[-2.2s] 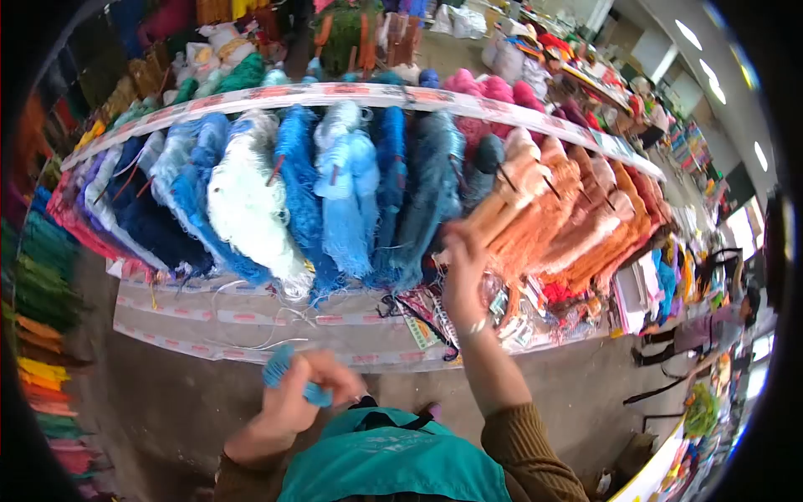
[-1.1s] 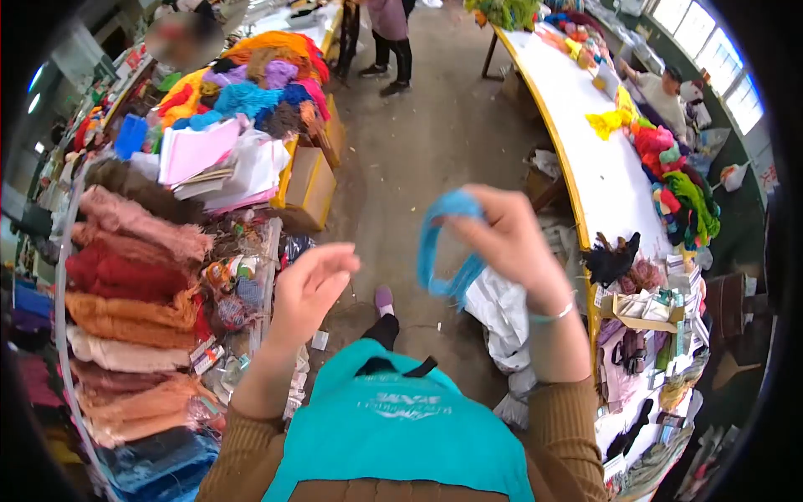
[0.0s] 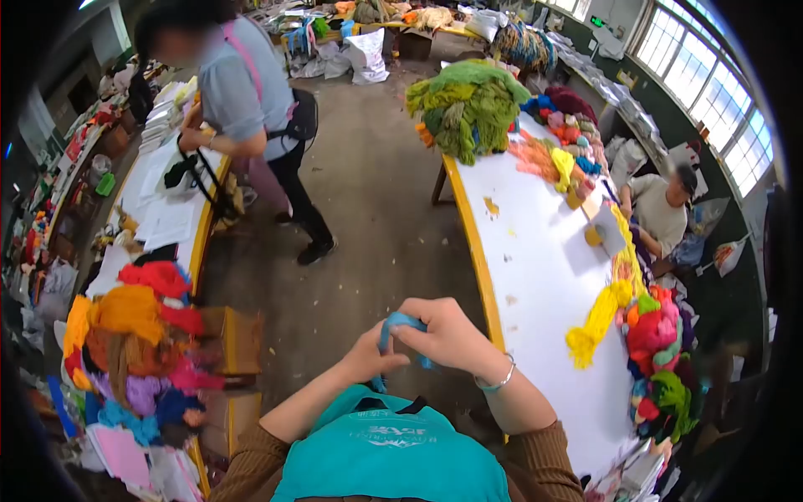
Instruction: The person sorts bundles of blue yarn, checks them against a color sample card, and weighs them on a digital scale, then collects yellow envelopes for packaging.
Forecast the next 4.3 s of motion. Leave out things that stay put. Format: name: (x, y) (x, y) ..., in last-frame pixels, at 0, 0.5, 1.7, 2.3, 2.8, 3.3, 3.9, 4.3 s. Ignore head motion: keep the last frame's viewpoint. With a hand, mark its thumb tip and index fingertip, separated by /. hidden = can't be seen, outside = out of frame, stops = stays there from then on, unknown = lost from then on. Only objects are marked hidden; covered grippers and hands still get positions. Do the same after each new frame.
light blue yarn bundle: (399, 326) (424, 144) (416, 58) (447, 59) (467, 62) (483, 66) (501, 41) (510, 14)
left hand: (407, 359)/(402, 346) (422, 175)/(421, 177) (384, 58)/(382, 59) (428, 41)/(428, 43) (457, 44)/(457, 46) (478, 51)/(479, 52) (485, 56)/(486, 58) (486, 57)/(487, 61)
right hand: (399, 331)/(402, 331) (419, 118)/(420, 120) (447, 59)/(450, 62) (478, 78)/(480, 83) (482, 84)/(483, 87) (483, 81)/(482, 83) (512, 22)/(509, 22) outside

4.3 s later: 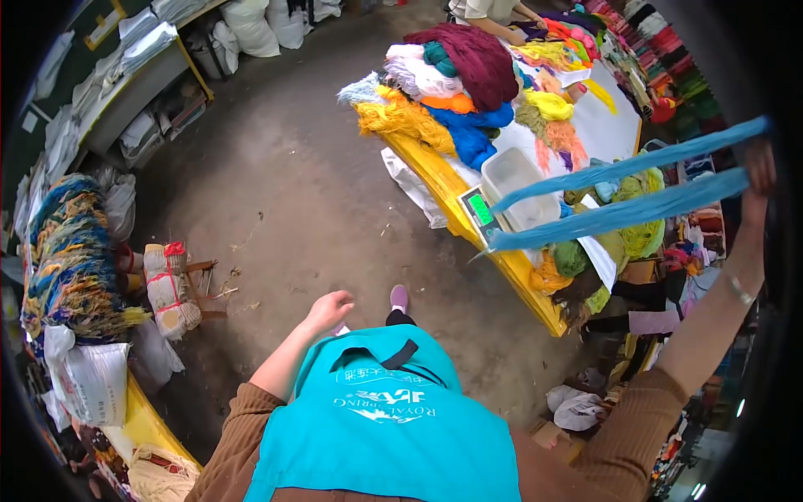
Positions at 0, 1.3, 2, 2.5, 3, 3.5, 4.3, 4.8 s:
light blue yarn bundle: (634, 201) (639, 146) (637, 148) (633, 151) (635, 149) (637, 152) (620, 160) (518, 185)
left hand: (352, 308)/(352, 299) (322, 343)/(322, 346) (322, 350)/(323, 351) (322, 348)/(323, 350) (324, 347)/(325, 349) stops

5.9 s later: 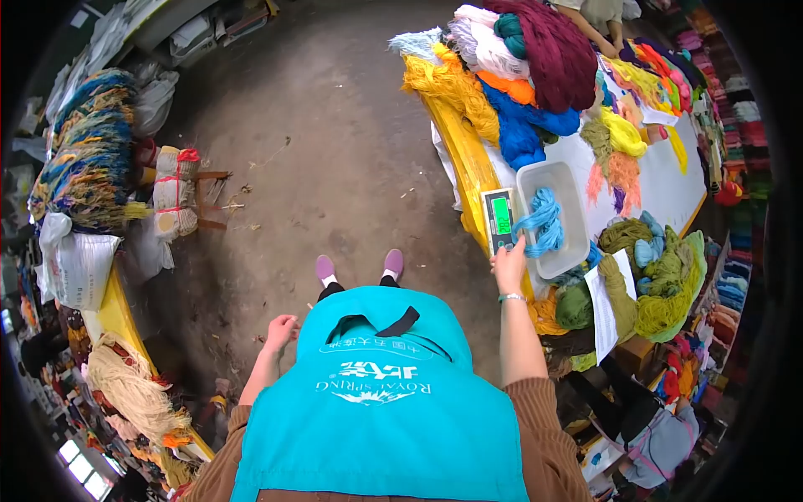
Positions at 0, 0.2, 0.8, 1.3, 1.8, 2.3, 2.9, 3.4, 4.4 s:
light blue yarn bundle: (542, 222) (542, 222) (605, 354) (561, 364) (502, 384) (465, 396) (465, 396) (570, 416) (691, 259)
thin bunch of light blue yarn strands: hidden hidden hidden hidden hidden hidden (306, 244) (194, 250) (250, 254)
left hand: (295, 317)/(297, 319) (295, 313)/(297, 315) (505, 328)/(505, 330) (538, 408)/(565, 406) (472, 418)/(498, 420) (448, 394)/(466, 399) (233, 195)/(227, 210) (127, 214)/(132, 213) (201, 240)/(205, 248)
right hand: (502, 249)/(520, 236) (502, 238)/(506, 236) (637, 406)/(623, 394) (535, 414)/(527, 406) (484, 416)/(483, 406) (477, 411)/(480, 391) (600, 442)/(590, 445) (669, 461)/(672, 445) unknown

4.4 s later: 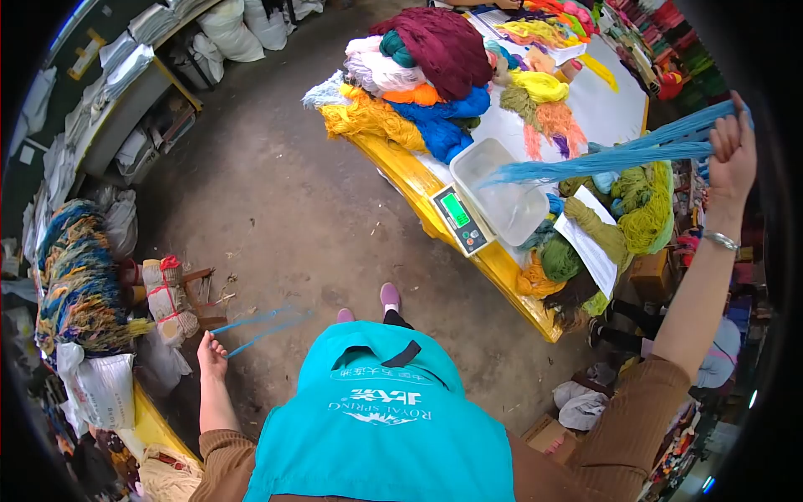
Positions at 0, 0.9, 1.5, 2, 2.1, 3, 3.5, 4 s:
light blue yarn bundle: (627, 153) (501, 198) (502, 194) (532, 210) (557, 243) (535, 428) (489, 436) (498, 498)
thin bunch of light blue yarn strands: (251, 329) (271, 333) (300, 327) (413, 247) (438, 241) (463, 251) (489, 311) (514, 486)
left hand: (204, 330)/(210, 336) (242, 342)/(247, 348) (279, 323)/(288, 325) (440, 256)/(444, 255) (454, 254)/(458, 248) (456, 265)/(472, 254) (500, 319)/(498, 326) (510, 500)/(509, 498)
right hand: (739, 114)/(724, 93) (501, 245)/(510, 231) (491, 233)/(501, 219) (609, 257)/(606, 274) (657, 310)/(648, 331) (587, 477)/(584, 473) (511, 470)/(508, 474) (499, 494)/(496, 496)

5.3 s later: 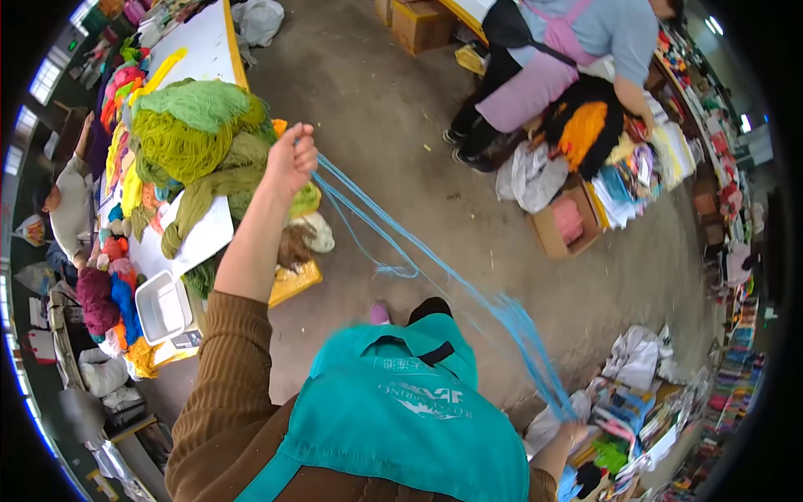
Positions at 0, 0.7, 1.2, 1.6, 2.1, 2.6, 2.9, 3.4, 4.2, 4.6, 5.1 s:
light blue yarn bundle: (533, 354) (442, 130) (368, 20) outside outside outside outside outside outside outside outside
thin bunch of light blue yarn strands: (376, 226) (317, 21) outside outside outside outside outside outside outside outside outside
left hand: (300, 124)/(307, 131) outside outside outside outside outside outside outside outside outside outside
right hand: (586, 417)/(584, 416) (473, 202)/(471, 200) (382, 12)/(381, 13) outside outside outside outside outside outside outside outside

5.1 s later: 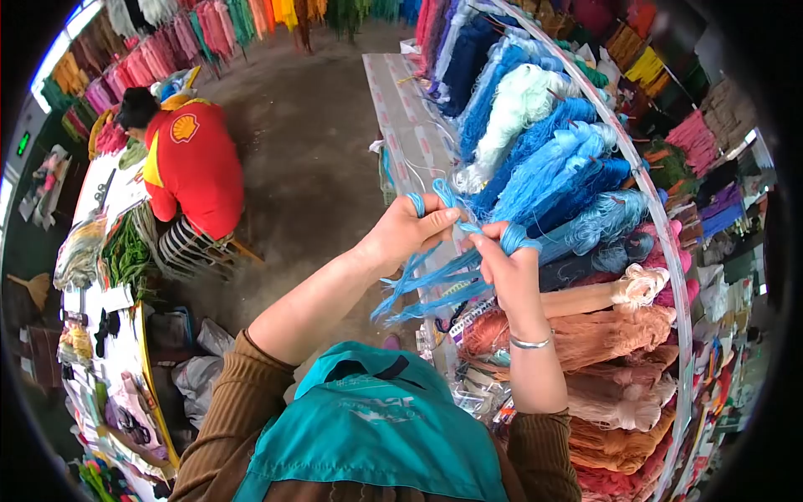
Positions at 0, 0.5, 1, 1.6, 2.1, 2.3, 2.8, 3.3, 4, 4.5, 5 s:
light blue yarn bundle: (489, 245) (441, 273) (366, 278) (400, 323) (460, 350) (475, 363) (439, 420) outside outside hidden hidden
thin bunch of light blue yarn strands: (414, 238) (315, 273) (275, 301) (370, 299) (453, 331) (493, 325) (554, 276) hidden hidden hidden hidden
left hand: (456, 207)/(457, 223) (354, 249)/(351, 267) (310, 300)/(337, 326) (389, 291)/(383, 310) (467, 321)/(445, 309) (525, 274)/(503, 289) (614, 211)/(622, 215) (606, 175)/(609, 176) unknown
right hand: (478, 237)/(477, 243) (467, 216)/(465, 209) (345, 282)/(349, 267) (389, 316)/(393, 324) (442, 344)/(440, 351) (462, 356)/(457, 361) (425, 456)/(421, 458) outside unknown

